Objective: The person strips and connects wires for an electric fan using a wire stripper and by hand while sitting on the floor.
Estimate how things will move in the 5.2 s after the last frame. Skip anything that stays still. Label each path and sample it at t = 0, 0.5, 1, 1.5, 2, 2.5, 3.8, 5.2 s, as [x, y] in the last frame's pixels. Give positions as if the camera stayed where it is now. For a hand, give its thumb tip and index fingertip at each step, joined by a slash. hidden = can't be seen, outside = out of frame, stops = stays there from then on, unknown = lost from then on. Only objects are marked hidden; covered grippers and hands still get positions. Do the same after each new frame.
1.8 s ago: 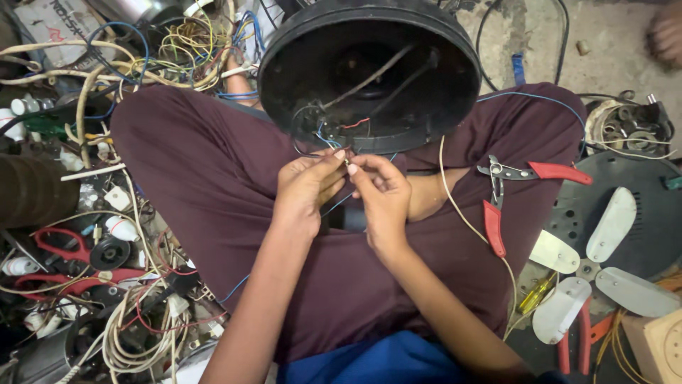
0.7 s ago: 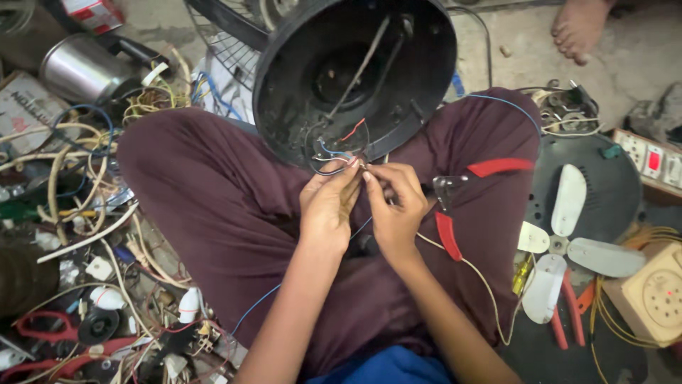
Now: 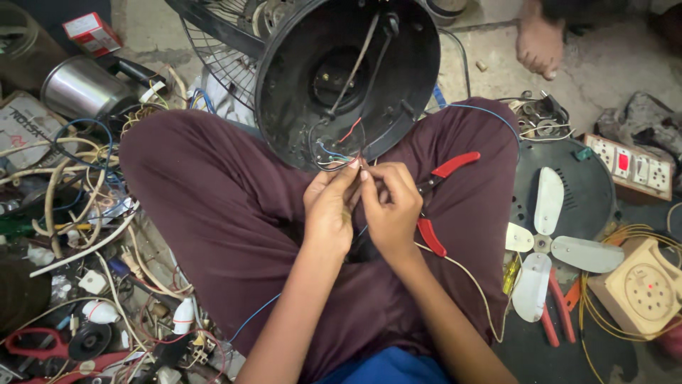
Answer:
black power cord: [339, 101] [343, 103] [337, 104] [342, 101] [342, 107] [337, 102] [352, 105] [354, 105]
bunch of thin coloured wires: [337, 156] [339, 155] [340, 155] [345, 153] [342, 155] [340, 150] [344, 154] [351, 156]
left hand: [351, 166]/[350, 161] [359, 167]/[353, 162] [360, 163]/[351, 157] [361, 161]/[360, 155] [362, 163]/[358, 149] [358, 159]/[355, 146] [367, 162]/[362, 148] [368, 163]/[365, 150]
right hand: [363, 175]/[367, 169] [370, 172]/[370, 170] [375, 177]/[376, 164] [373, 170]/[378, 163] [376, 170]/[381, 164] [380, 175]/[380, 167] [375, 166]/[383, 165] [382, 169]/[383, 178]

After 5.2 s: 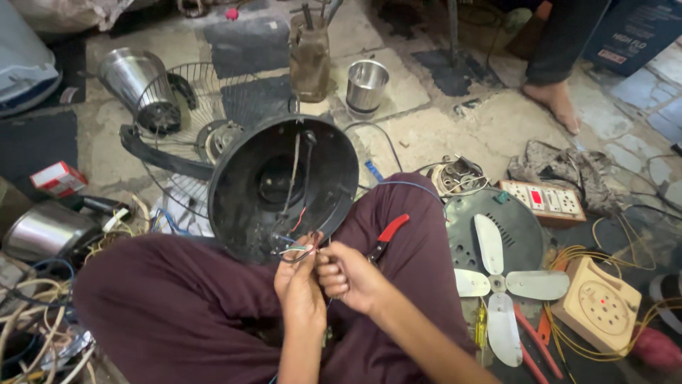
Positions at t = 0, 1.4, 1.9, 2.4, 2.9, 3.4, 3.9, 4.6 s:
black power cord: [288, 205] [264, 209] [267, 220] [279, 209] [296, 218] [296, 213] [286, 217] [287, 221]
bunch of thin coloured wires: [296, 246] [278, 249] [279, 249] [284, 238] [300, 236] [299, 230] [285, 249] [285, 249]
left hand: [312, 249]/[307, 238] [286, 263]/[289, 256] [282, 260]/[287, 253] [306, 245]/[287, 239] [305, 245]/[302, 243] [308, 246]/[301, 236] [294, 254]/[282, 245] [278, 277]/[281, 282]
right hand: [325, 251]/[327, 259] [305, 239]/[297, 238] [319, 232]/[313, 230] [322, 223]/[315, 227] [328, 221]/[323, 227] [336, 215]/[325, 219] [443, 230]/[451, 218] [450, 241]/[457, 228]

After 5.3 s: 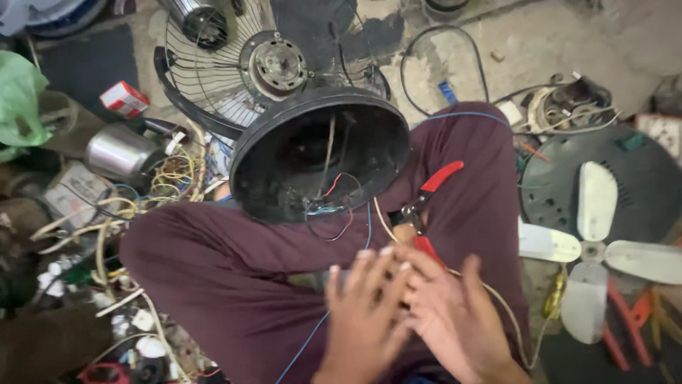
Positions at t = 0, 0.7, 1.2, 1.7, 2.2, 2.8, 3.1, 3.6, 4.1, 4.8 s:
black power cord: [319, 194] [319, 194] [319, 194] [319, 194] [319, 194] [319, 194] [319, 194] [282, 203] [312, 229] [306, 249]
left hand: [404, 309]/[394, 266] [289, 239]/[271, 218] [317, 280]/[314, 282] [329, 253]/[328, 256] [329, 254]/[327, 259] [330, 255]/[328, 261] [332, 254]/[323, 261] [314, 228]/[334, 229] [315, 192]/[336, 192] [305, 180]/[328, 187]
right hand: [476, 258]/[397, 242] [411, 203]/[403, 186] [332, 250]/[350, 266] [322, 238]/[331, 258] [322, 239]/[332, 259] [323, 241]/[333, 260] [342, 227]/[350, 247] [345, 203]/[335, 215] [355, 232]/[350, 255] [348, 259]/[352, 279]

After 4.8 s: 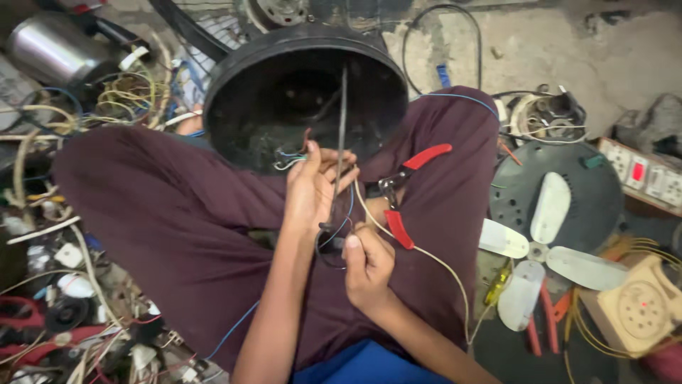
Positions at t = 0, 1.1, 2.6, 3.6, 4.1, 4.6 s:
black power cord: [328, 222] [356, 208] [417, 157] [388, 167] [418, 138] [423, 140]
left hand: [311, 144]/[334, 155] [288, 220]/[313, 203] [363, 214]/[365, 213] [358, 225]/[352, 214] [355, 237]/[358, 221] [354, 249]/[364, 224]
right hand: [352, 234]/[352, 254] [367, 234]/[350, 230] [382, 213]/[390, 189] [379, 221]/[399, 194] [373, 237]/[370, 226] [372, 236]/[373, 249]

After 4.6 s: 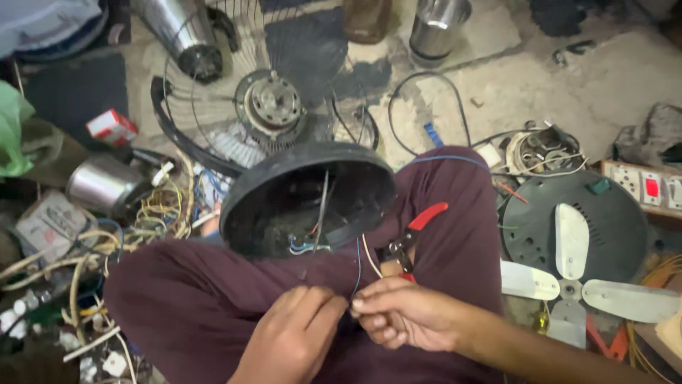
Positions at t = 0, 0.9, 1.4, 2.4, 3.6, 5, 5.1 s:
red-handled wire stripper: [403, 245] [403, 245] [403, 245] [417, 248] [412, 250] [441, 211] [448, 211]
black power cord: [313, 256] [301, 134] [556, 225] [314, 288] [224, 228] [312, 250] [315, 272]
black table fan with round base: [308, 198] [308, 198] [323, 177] [310, 184] stops
left hand: [339, 318]/[343, 293] [317, 59]/[317, 60] [368, 229]/[384, 199] [402, 299]/[389, 256] [199, 269]/[205, 236] [293, 268]/[295, 249] [337, 265]/[339, 255]
right hand: [359, 299]/[362, 312] [402, 96]/[388, 111] [632, 84]/[516, 110] [394, 277]/[404, 218] [444, 282]/[408, 214] [458, 213]/[442, 178] [466, 214]/[452, 175]

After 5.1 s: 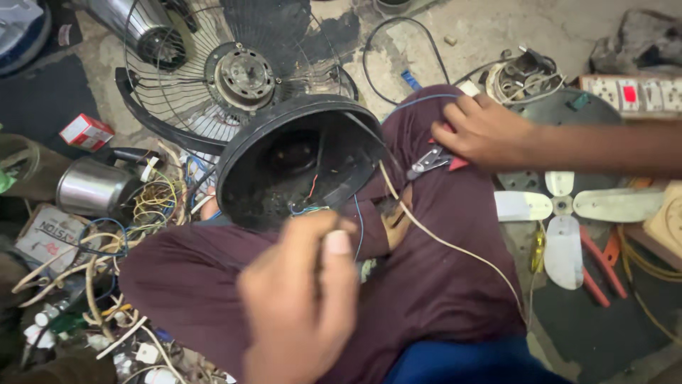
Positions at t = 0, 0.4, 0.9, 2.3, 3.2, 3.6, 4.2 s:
red-handled wire stripper: [439, 160] [427, 212] [398, 215] [395, 225] [404, 225] [390, 222] [403, 220]
black power cord: [318, 240] [303, 256] [274, 268] [324, 246] [334, 258] [322, 237] [331, 239]
left hand: [339, 229]/[340, 218] [378, 217]/[381, 212] [355, 229]/[362, 227] [360, 242]/[312, 274] [370, 264]/[337, 272] [357, 236]/[329, 257] [357, 233]/[319, 258]
right hand: [457, 159]/[437, 122] [456, 242]/[425, 180] [415, 255]/[376, 172] [421, 281]/[353, 224] [432, 266]/[374, 233] [410, 280]/[345, 221] [429, 273]/[364, 224]

